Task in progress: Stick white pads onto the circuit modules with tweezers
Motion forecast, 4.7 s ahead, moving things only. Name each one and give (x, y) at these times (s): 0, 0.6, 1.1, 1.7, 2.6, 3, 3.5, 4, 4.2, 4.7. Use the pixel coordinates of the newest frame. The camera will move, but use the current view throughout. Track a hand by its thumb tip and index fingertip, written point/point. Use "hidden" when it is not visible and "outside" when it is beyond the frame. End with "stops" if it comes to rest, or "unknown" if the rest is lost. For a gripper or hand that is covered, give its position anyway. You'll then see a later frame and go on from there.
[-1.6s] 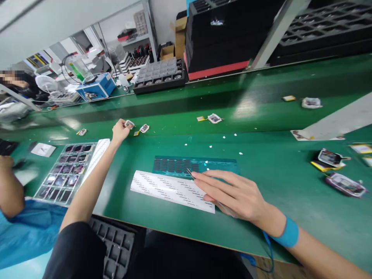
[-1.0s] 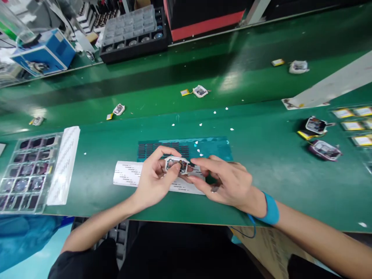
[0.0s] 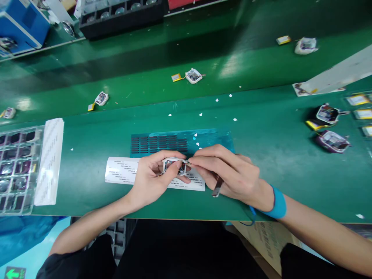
metal tweezers: (218, 186) (212, 156) (202, 177) (198, 188) (242, 133) (220, 138) (220, 138) (215, 139) (217, 139) (233, 127)
white circuit module with yellow battery: (174, 167) (177, 169) (176, 166) (177, 168) (190, 176) (191, 176) (190, 176) (190, 175) (189, 175) (186, 172)
left hand: (185, 162)/(185, 159) (190, 165)/(186, 160) (186, 162)/(178, 158) (183, 166)/(179, 166) (194, 177)/(201, 174) (194, 177)/(201, 173) (193, 176)/(200, 172) (192, 175)/(201, 172) (193, 174)/(200, 171) (194, 174)/(194, 164)
right hand: (197, 163)/(190, 163) (209, 145)/(193, 132) (203, 159)/(187, 157) (196, 165)/(181, 159) (222, 122)/(216, 131) (203, 144)/(205, 151) (206, 147)/(210, 149) (199, 145)/(205, 153) (200, 144)/(209, 156) (217, 128)/(217, 142)

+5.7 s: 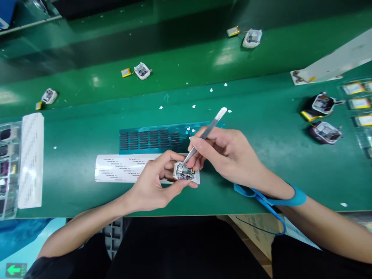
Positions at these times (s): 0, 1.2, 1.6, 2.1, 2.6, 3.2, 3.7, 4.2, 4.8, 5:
metal tweezers: (205, 135) (210, 141) (243, 114) (210, 129) (206, 129) (203, 138) (214, 134) (216, 136) (215, 170) (203, 176)
white circuit module with yellow battery: (184, 171) (183, 170) (175, 163) (170, 152) (176, 152) (179, 155) (178, 157) (144, 133) (153, 139) (140, 136)
left hand: (191, 182)/(188, 166) (184, 168)/(185, 167) (176, 162)/(179, 155) (169, 153)/(175, 149) (171, 155)/(177, 152) (173, 157)/(177, 156) (173, 157)/(177, 158) (145, 137)/(151, 138) (157, 138)/(153, 142) (153, 137)/(145, 140)
right hand: (187, 140)/(194, 154) (190, 149)/(190, 160) (221, 114)/(208, 123) (197, 132)/(184, 133) (196, 132)/(183, 132) (192, 137)/(181, 138) (198, 131)/(184, 128) (202, 133)/(189, 130) (201, 157)/(180, 160) (194, 166)/(176, 168)

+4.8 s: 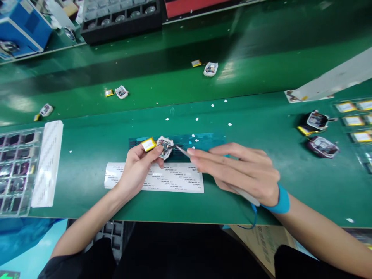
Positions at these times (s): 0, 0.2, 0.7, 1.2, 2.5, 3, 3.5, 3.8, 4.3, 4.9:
metal tweezers: (216, 176) (206, 182) (201, 185) (203, 184) (194, 174) (211, 163) (202, 194) (195, 188) (205, 180) (201, 179)
white circuit module with yellow battery: (164, 147) (154, 144) (155, 147) (157, 147) (104, 108) stops
left hand: (164, 146)/(161, 150) (161, 145)/(153, 147) (165, 149)/(154, 155) (169, 149)/(161, 151) (107, 95)/(103, 95) (179, 151)/(167, 147) (184, 168)/(172, 166) (181, 165)/(172, 164) (190, 170)/(189, 166) (185, 169)/(183, 165)
right hand: (204, 165)/(185, 166) (197, 173)/(181, 174) (190, 172)/(181, 169) (195, 174)/(182, 170) (197, 169)/(184, 168) (214, 160)/(195, 150) (190, 172)/(181, 169) (187, 170)/(182, 169) (195, 163)/(188, 164) (200, 162)/(187, 163)

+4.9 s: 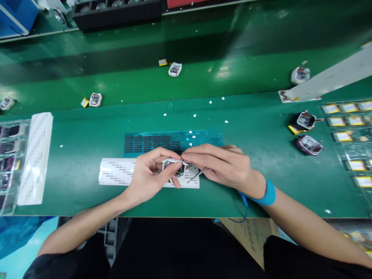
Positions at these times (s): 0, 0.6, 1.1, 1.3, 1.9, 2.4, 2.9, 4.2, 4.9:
metal tweezers: (198, 174) (197, 181) (199, 177) (205, 149) (197, 165) (191, 166) (189, 170) (195, 161) (201, 154)
left hand: (183, 164)/(180, 160) (185, 166)/(183, 161) (185, 164)/(183, 161) (184, 162)/(180, 157) (183, 159)/(174, 157) (179, 160)/(172, 159) (175, 156)/(168, 155) (176, 161)/(173, 161) (179, 168)/(176, 165)
right hand: (197, 158)/(184, 159) (192, 162)/(181, 159) (196, 153)/(184, 149) (206, 140)/(189, 129) (194, 158)/(180, 156) (189, 164)/(182, 160) (197, 155)/(184, 154) (187, 159)/(180, 158) (180, 164)/(179, 159)

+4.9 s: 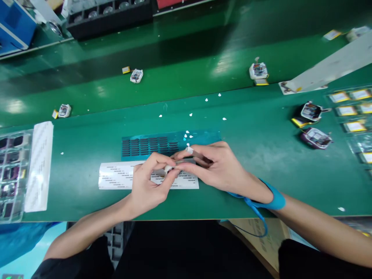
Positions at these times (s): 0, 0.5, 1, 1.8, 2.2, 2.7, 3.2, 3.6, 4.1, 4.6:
metal tweezers: (196, 155) (226, 131) (206, 139) (203, 141) (217, 133) (205, 142) stops
left hand: (176, 169)/(173, 167) (185, 180)/(190, 178) (183, 176)/(189, 172) (182, 174)/(188, 171) (184, 175)/(184, 163) (189, 186)/(192, 163) stops
right hand: (176, 166)/(175, 161) (213, 120)/(196, 146) (188, 148)/(196, 156) (189, 150)/(196, 160) (198, 141)/(199, 151) (184, 155)/(191, 163) (182, 155)/(190, 163) (182, 152)/(189, 161) stops

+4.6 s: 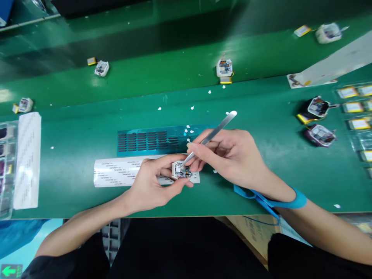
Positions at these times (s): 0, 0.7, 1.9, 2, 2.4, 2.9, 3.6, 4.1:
metal tweezers: (210, 137) (212, 138) (203, 137) (202, 142) (222, 141) (227, 175) (206, 186) (208, 185)
left hand: (189, 181)/(192, 160) (188, 179)/(192, 160) (167, 155)/(175, 154) (168, 155)/(175, 153) (144, 141)/(157, 140) (157, 138)/(155, 141) (163, 145)/(153, 152) (169, 146)/(155, 151)
right hand: (184, 148)/(191, 157) (185, 153)/(191, 161) (188, 140)/(177, 141) (189, 141)/(177, 141) (199, 136)/(186, 126) (197, 156)/(182, 150) (186, 169)/(174, 165) (189, 171)/(172, 166)

